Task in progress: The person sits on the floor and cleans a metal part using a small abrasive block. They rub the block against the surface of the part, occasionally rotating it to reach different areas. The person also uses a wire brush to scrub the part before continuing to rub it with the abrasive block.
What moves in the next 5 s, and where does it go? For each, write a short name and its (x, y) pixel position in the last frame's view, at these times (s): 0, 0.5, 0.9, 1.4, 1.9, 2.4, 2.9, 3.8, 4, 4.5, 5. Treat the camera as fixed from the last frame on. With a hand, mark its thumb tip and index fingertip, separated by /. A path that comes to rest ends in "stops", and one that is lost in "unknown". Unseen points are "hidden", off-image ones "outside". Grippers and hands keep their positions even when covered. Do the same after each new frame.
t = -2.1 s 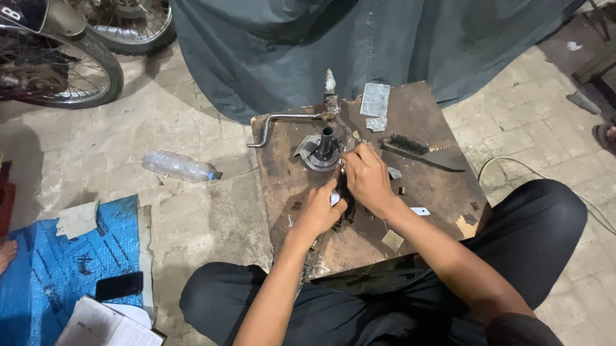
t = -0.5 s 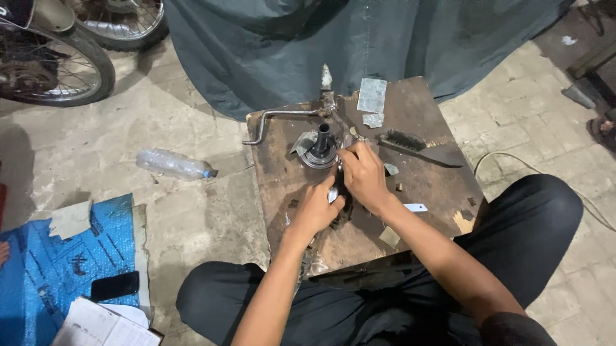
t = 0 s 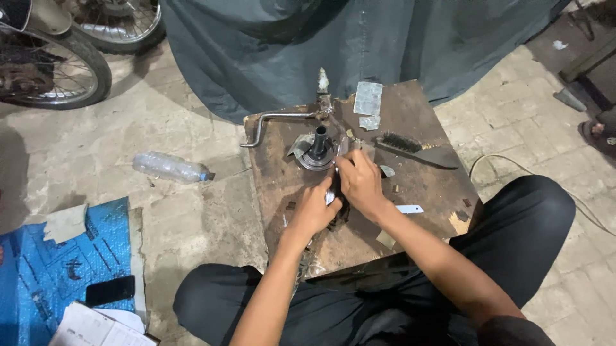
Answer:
small abrasive piece: (338, 161) (338, 164) (340, 155) (339, 154) (338, 163) (341, 152) (344, 148) (341, 152) (340, 160) (338, 151) (337, 149)
right hand: (340, 159)/(336, 162) (343, 164)/(336, 166) (344, 155)/(339, 155) (343, 153)/(336, 154) (343, 162)/(336, 165) (345, 151)/(339, 153) (348, 148)/(344, 149) (344, 152)/(339, 152) (343, 159)/(338, 158) (341, 150)/(337, 152) (340, 148)/(336, 149)

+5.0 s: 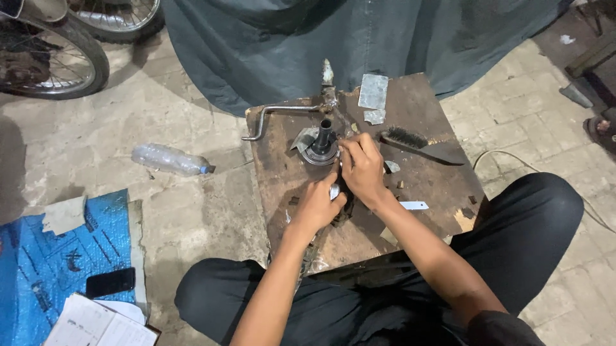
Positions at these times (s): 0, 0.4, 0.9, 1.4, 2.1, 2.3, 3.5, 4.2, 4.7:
small abrasive piece: (340, 144) (343, 166) (345, 145) (345, 148) (343, 161) (345, 178) (343, 212) (332, 229) (333, 231)
left hand: (343, 196)/(334, 178) (340, 197)/(334, 173) (345, 198)/(337, 171) (345, 198)/(337, 174) (343, 199)/(335, 176) (345, 202)/(332, 166) (328, 207)/(333, 195) (327, 210)/(329, 210) (323, 210)/(329, 215)
right hand: (343, 143)/(339, 144) (344, 165)/(340, 167) (349, 145)/(347, 148) (350, 148)/(345, 149) (349, 160)/(342, 161) (349, 178)/(343, 179) (347, 213)/(345, 214) (334, 229)/(331, 228) (335, 232)/(335, 232)

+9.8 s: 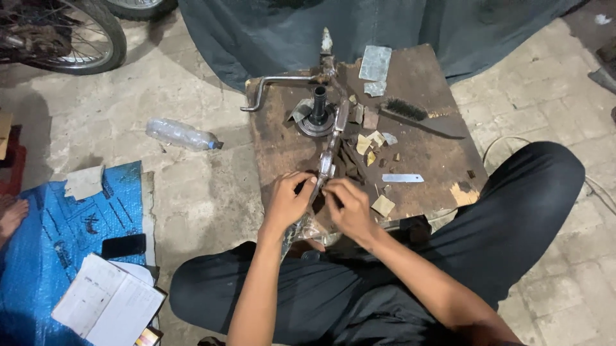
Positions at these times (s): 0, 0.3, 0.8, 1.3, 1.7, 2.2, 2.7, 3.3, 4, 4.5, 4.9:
small abrasive piece: (325, 189) (323, 193) (319, 197) (323, 187) (325, 185) (322, 190) (316, 199) (322, 189) (314, 202) (337, 181) (348, 182)
right hand: (325, 191)/(322, 192) (325, 196)/(321, 195) (322, 199)/(318, 200) (327, 191)/(322, 190) (326, 188)/(323, 187) (324, 195)/(319, 194) (320, 201)/(315, 201) (323, 192)/(320, 192) (316, 204)/(312, 204) (341, 183)/(337, 171) (356, 186)/(347, 177)

